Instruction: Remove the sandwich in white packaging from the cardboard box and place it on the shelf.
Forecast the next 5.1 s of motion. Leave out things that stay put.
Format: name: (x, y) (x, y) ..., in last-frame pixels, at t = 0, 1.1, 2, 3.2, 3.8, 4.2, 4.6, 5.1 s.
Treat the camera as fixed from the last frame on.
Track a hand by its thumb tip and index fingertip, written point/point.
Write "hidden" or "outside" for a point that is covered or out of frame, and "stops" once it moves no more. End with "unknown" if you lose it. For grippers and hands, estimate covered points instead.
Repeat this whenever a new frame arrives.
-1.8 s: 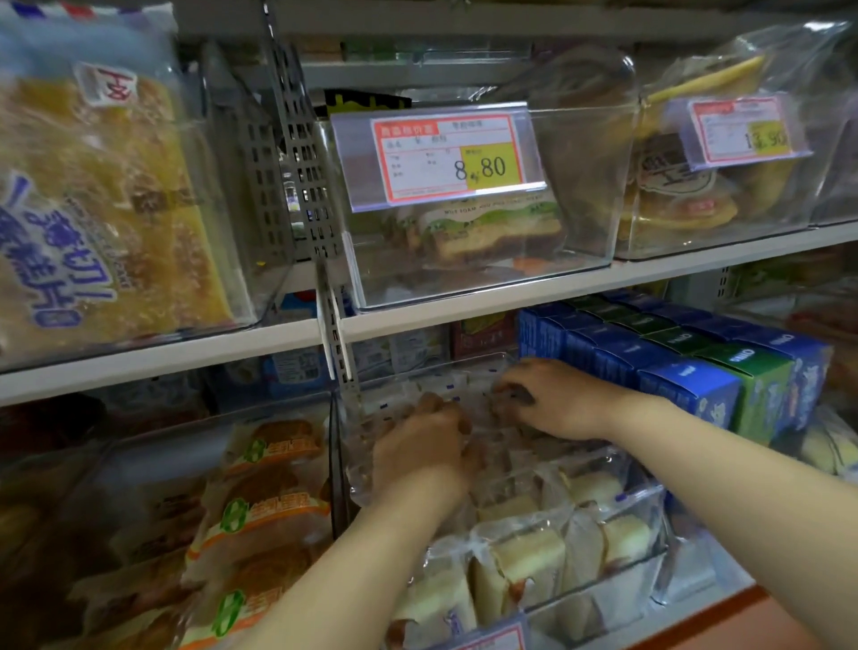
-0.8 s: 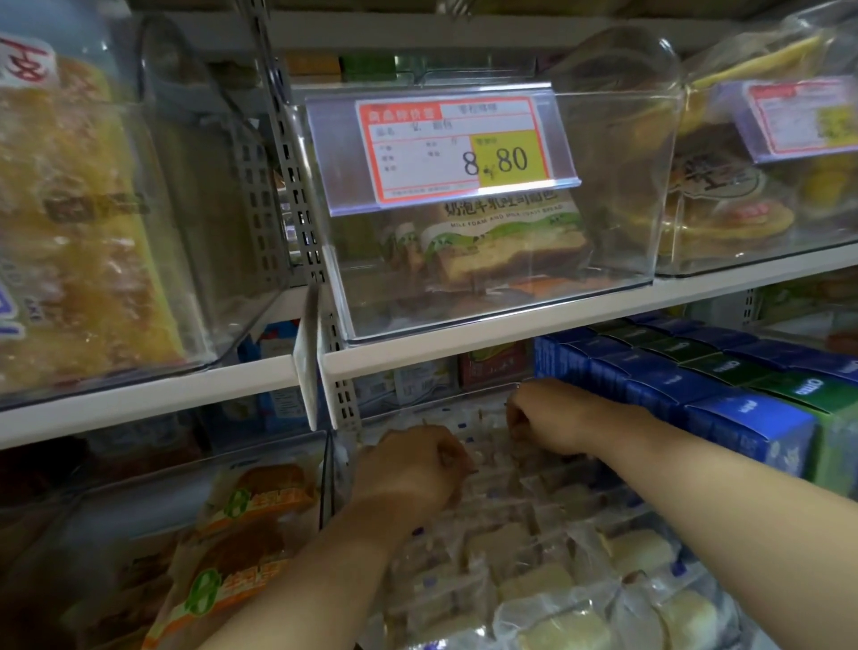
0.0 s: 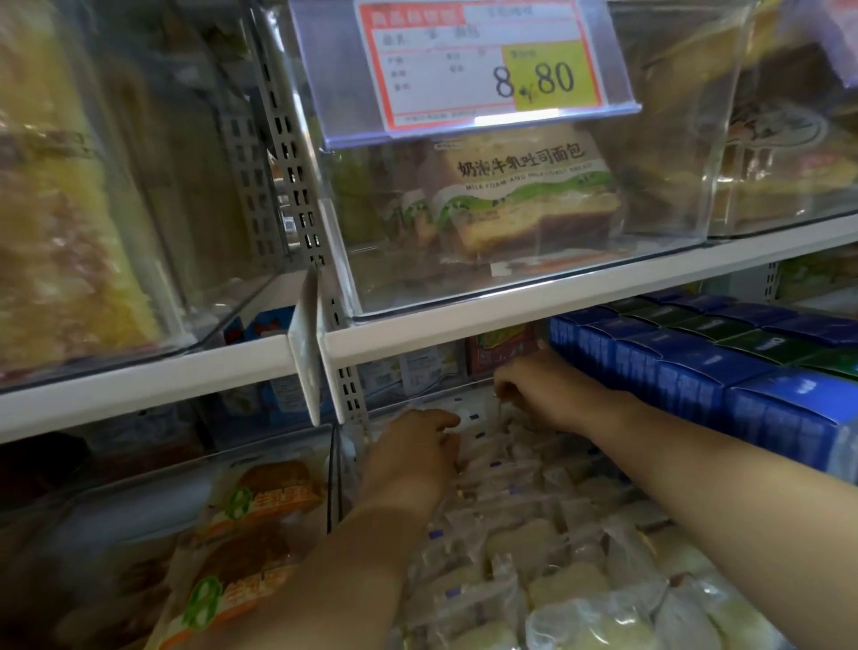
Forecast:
left hand: (451, 423)/(456, 404) (463, 611)/(458, 538) outside/(626, 600) (577, 623)/(599, 562) outside outside outside outside
right hand: (516, 404)/(495, 395) outside/(436, 559) outside/(690, 578) outside/(670, 536) outside outside outside outside/(205, 606)

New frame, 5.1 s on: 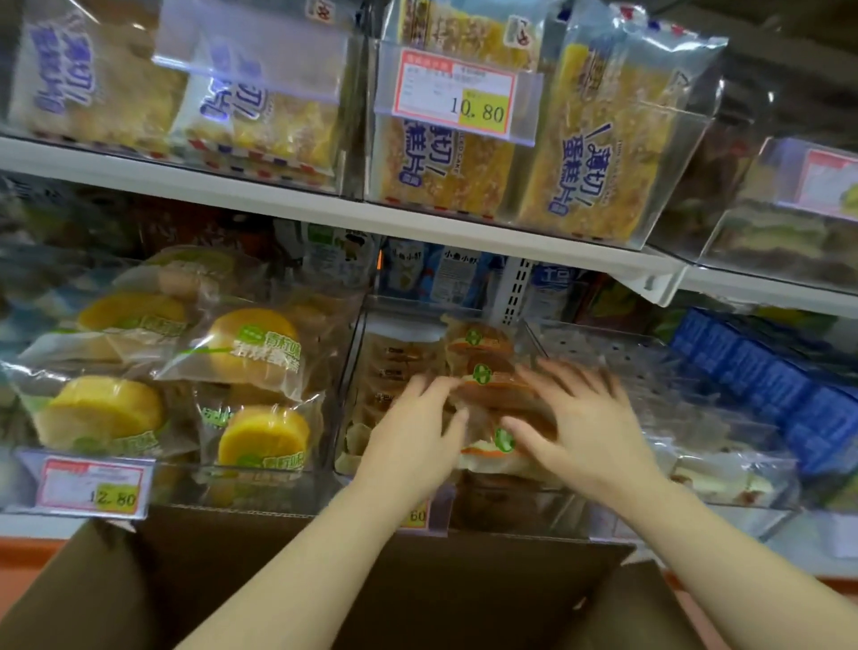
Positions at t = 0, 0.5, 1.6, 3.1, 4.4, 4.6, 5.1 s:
round yellow cake in clear wrapper: (251, 346) (251, 346) (251, 346) (251, 346) (265, 328) (276, 307) (120, 300)
round yellow cake in clear wrapper: (131, 316) (131, 316) (131, 316) (153, 313) (165, 310) (165, 285) (172, 281)
left hand: (470, 402)/(470, 367) (530, 396)/(500, 356) (261, 414)/(278, 396) (164, 355)/(154, 289) (123, 313)/(126, 277) (116, 269)/(126, 246) (19, 226)/(60, 200)
right hand: (504, 417)/(513, 368) (547, 414)/(535, 373) (300, 419)/(306, 335) (215, 249)/(242, 202) (244, 362)/(255, 281) (256, 342)/(268, 257) (100, 339)/(100, 233)

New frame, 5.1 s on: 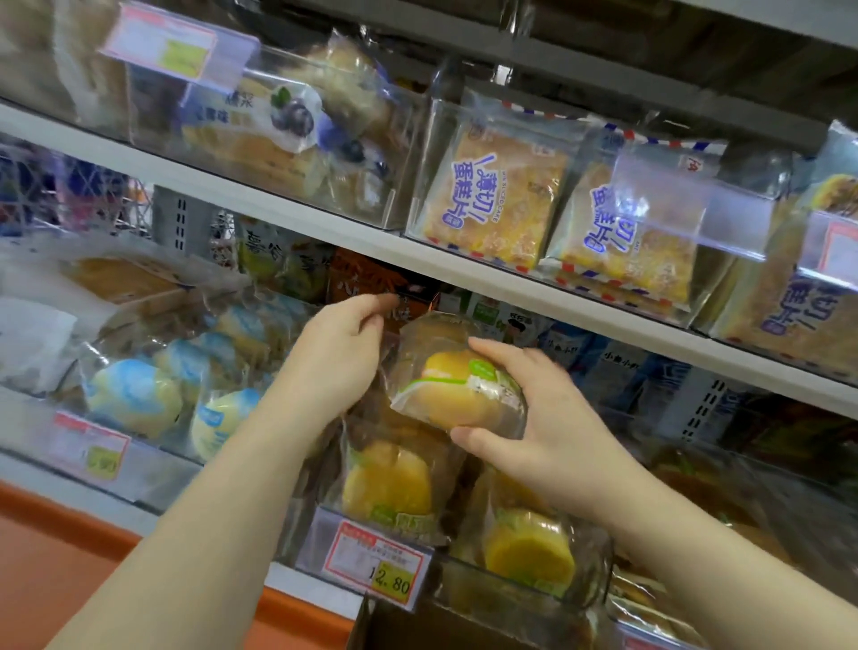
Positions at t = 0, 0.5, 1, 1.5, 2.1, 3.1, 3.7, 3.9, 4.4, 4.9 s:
round yellow cake in clear wrapper: (456, 389) (425, 409) (426, 415) (424, 409) hidden (418, 402) stops
left hand: (374, 306)/(395, 284) (429, 438)/(425, 346) (433, 443)/(430, 360) (416, 419)/(426, 353) (521, 432)/(526, 377) (548, 572)/(495, 481) (467, 491)/(458, 443) (190, 536)/(231, 439) (48, 402)/(128, 336) (70, 451)/(165, 368)
right hand: (448, 427)/(461, 329) (450, 375)/(459, 329) (441, 387)/(445, 359) (442, 448)/(435, 380) (554, 505)/(536, 422) (605, 486)/(555, 399) (521, 428)/(493, 382) (293, 378)/(293, 354) (150, 477)/(229, 378) (177, 497)/(234, 417)

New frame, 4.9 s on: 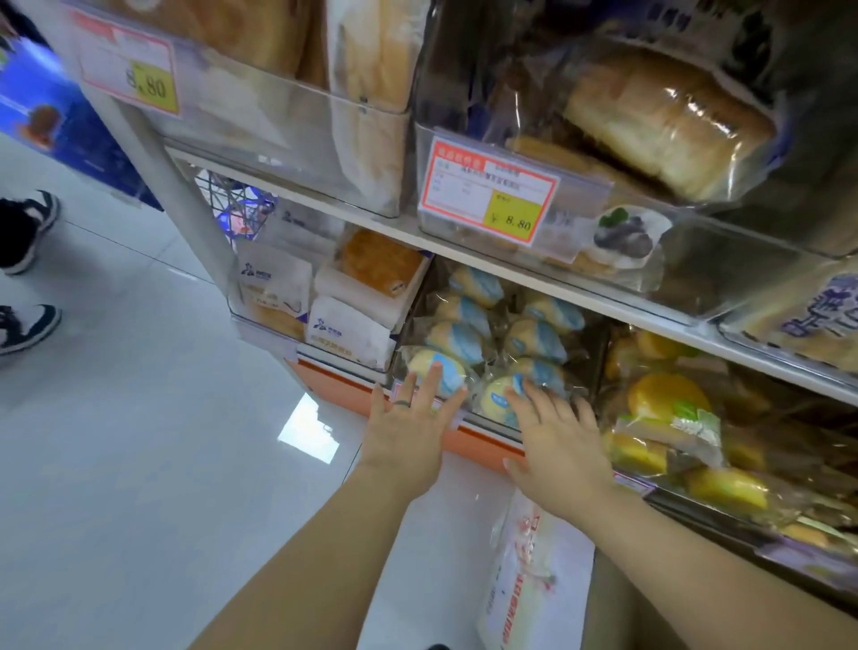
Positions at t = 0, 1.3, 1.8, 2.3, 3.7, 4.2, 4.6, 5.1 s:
left hand: (438, 437)/(463, 371) (412, 358)/(423, 330) (415, 355)/(425, 324) (413, 353)/(423, 323) (285, 332)/(299, 324) (306, 353)/(314, 334) (278, 337)/(293, 326) (326, 318)/(322, 262)
right hand: (505, 465)/(511, 395) (462, 311)/(482, 271) (450, 306)/(462, 264) (448, 275)/(481, 247) (318, 363)/(315, 324) (313, 372)/(326, 341) (307, 361)/(307, 336) (328, 291)/(341, 252)

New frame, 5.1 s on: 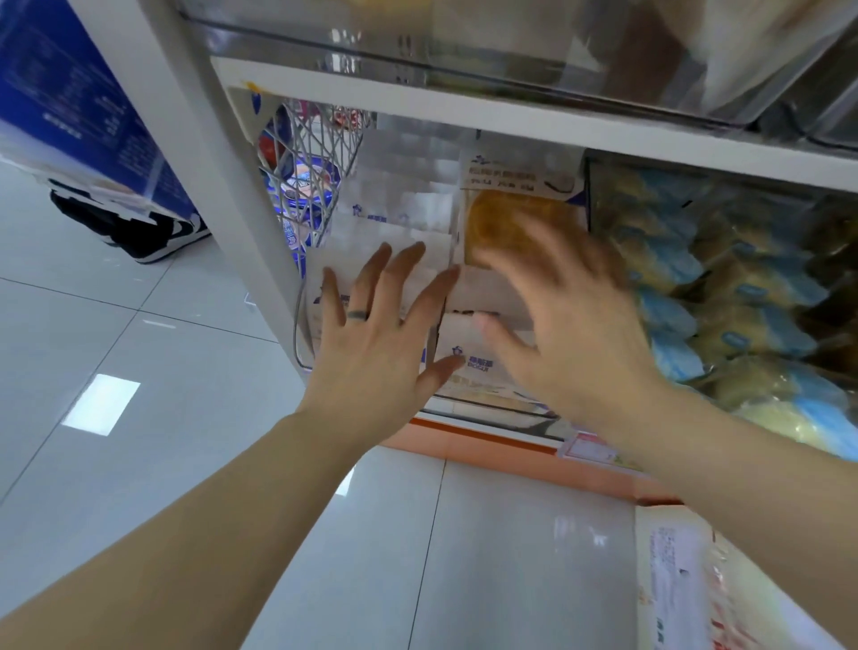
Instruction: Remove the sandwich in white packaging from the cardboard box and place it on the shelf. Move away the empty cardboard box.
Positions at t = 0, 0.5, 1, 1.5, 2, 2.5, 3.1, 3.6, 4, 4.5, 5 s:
open cardboard box: (724, 590) (724, 590) (724, 590) (724, 590) (724, 590) (724, 590) (724, 590) (724, 590) (724, 590) outside outside
square cake in white packet: (516, 228) (512, 218) (514, 287) (526, 270) stops
left hand: (458, 352)/(439, 269) (475, 346)/(469, 236) (420, 350)/(453, 259) (481, 396)/(470, 299) (657, 440)/(649, 351) (708, 382)/(660, 305) (664, 377)/(615, 327) outside outside outside outside
right hand: (478, 309)/(480, 246) (532, 248)/(521, 225) (509, 388)/(501, 296) (516, 382)/(554, 283) (716, 438)/(747, 379) (740, 298)/(775, 234) (670, 288)/(674, 237) outside outside outside outside

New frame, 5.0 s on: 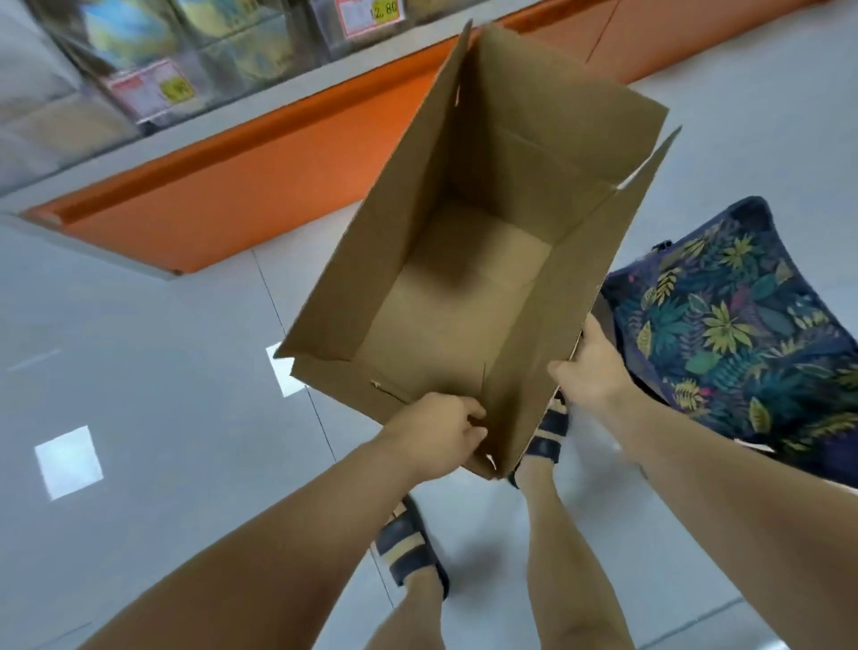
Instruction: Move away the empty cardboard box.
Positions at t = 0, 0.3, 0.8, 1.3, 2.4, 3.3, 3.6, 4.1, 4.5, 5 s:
open cardboard box: (476, 261) (437, 312) (431, 317) (341, 501) hidden hidden hidden outside outside outside
left hand: (480, 422)/(484, 409) (346, 378)/(350, 339) (321, 438)/(320, 402) outside unknown
right hand: (550, 363)/(564, 310) (566, 366)/(563, 316) (575, 391)/(572, 353) (668, 540)/(614, 446) unknown

